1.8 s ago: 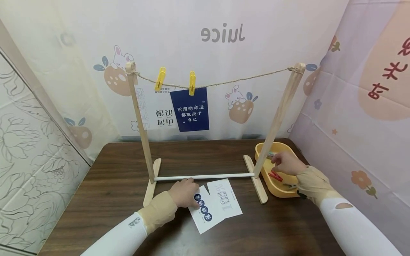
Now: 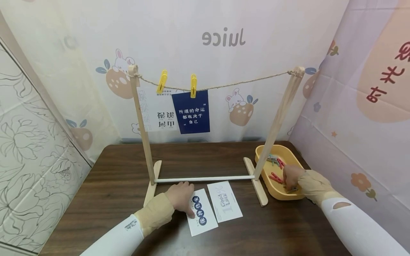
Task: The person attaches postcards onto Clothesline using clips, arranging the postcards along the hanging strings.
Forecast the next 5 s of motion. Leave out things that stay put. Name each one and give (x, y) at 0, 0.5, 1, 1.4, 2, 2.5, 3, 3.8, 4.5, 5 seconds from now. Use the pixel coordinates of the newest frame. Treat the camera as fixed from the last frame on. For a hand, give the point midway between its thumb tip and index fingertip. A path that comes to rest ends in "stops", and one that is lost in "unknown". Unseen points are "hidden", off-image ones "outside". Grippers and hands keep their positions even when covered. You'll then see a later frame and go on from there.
white postcard with four blue circles: (199, 212) (199, 212) (198, 211) (198, 212) (198, 206) (196, 195) (198, 190) (200, 180) (201, 171) (202, 164)
gray clothespin: (290, 188) (289, 187) (291, 187) (293, 185) (292, 180) (292, 175) (293, 170) (292, 160) (290, 150) (289, 145)
left hand: (199, 205) (198, 205) (197, 205) (199, 205) (199, 199) (200, 186) (201, 178) (203, 171) (203, 162) (203, 155)
right hand: (295, 189) (294, 184) (294, 187) (294, 185) (294, 178) (293, 174) (294, 168) (295, 161) (294, 154) (294, 150)

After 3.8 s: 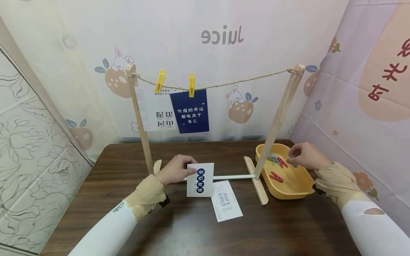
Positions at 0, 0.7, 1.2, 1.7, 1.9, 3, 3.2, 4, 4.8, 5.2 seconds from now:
white postcard with four blue circles: (200, 180) (200, 171) (201, 163) (203, 158) (204, 156) (206, 147) (207, 145) (209, 136) (209, 130) (211, 127)
gray clothespin: (292, 159) (290, 149) (289, 144) (286, 141) (285, 139) (275, 134) (273, 133) (265, 128) (256, 118) (254, 109)
left hand: (203, 171) (203, 162) (203, 155) (205, 150) (205, 148) (207, 139) (208, 136) (209, 128) (210, 121) (212, 117)
right hand: (295, 160) (294, 153) (294, 149) (293, 145) (292, 143) (281, 138) (279, 137) (271, 130) (265, 118) (263, 108)

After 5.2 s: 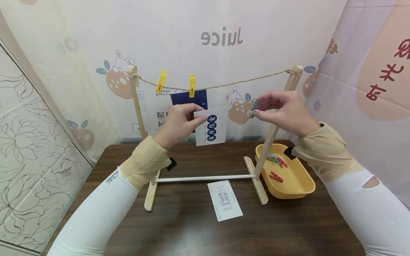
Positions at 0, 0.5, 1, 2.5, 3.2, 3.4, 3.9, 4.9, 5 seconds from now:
white postcard with four blue circles: (211, 127) (212, 123) (215, 120) (221, 114) (223, 111) (224, 110) stops
gray clothespin: (253, 109) (250, 99) (247, 91) (241, 73) (234, 74) (233, 75) (230, 77) (228, 83) (228, 83)
left hand: (212, 117) (214, 113) (217, 110) (225, 104) (227, 101) (228, 100) (227, 99) (226, 95) (226, 95)
right hand: (262, 108) (260, 98) (257, 89) (250, 71) (243, 68) (241, 67) (238, 69) (235, 77) (235, 77)

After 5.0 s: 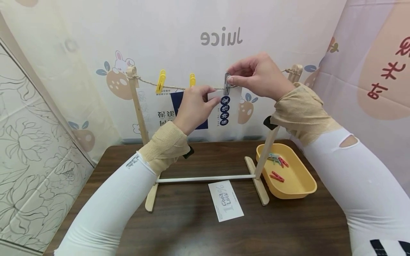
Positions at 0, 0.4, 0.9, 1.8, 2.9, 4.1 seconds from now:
left hand: (226, 95) (225, 97) (219, 106) (217, 111) (212, 118) (215, 135)
right hand: (234, 77) (234, 76) (234, 78) (239, 76) (249, 85) (257, 111)

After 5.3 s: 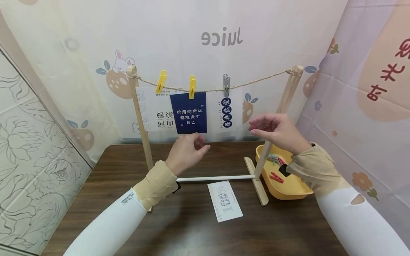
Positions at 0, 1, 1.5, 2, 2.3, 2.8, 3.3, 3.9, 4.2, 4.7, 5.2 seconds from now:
left hand: (213, 146) (214, 161) (214, 167) (215, 174) (216, 178) (221, 187) (223, 192) (226, 198) (224, 201) (221, 201) (220, 202)
right hand: (258, 129) (260, 143) (263, 150) (267, 155) (270, 156) (277, 158) (280, 157) (282, 156) stops

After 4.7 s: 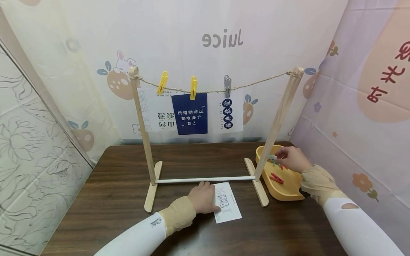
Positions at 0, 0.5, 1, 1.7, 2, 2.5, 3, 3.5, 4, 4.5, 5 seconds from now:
white Good Luck postcard: (225, 203) (221, 205) (220, 208) (220, 208) (220, 208) (219, 208) (220, 208) (219, 210) (218, 204) (218, 200) (219, 197)
left hand: (222, 203) (220, 203) (220, 203) (221, 203) (221, 204) (220, 203) (219, 205) (220, 205) (219, 199) (221, 189) (222, 183)

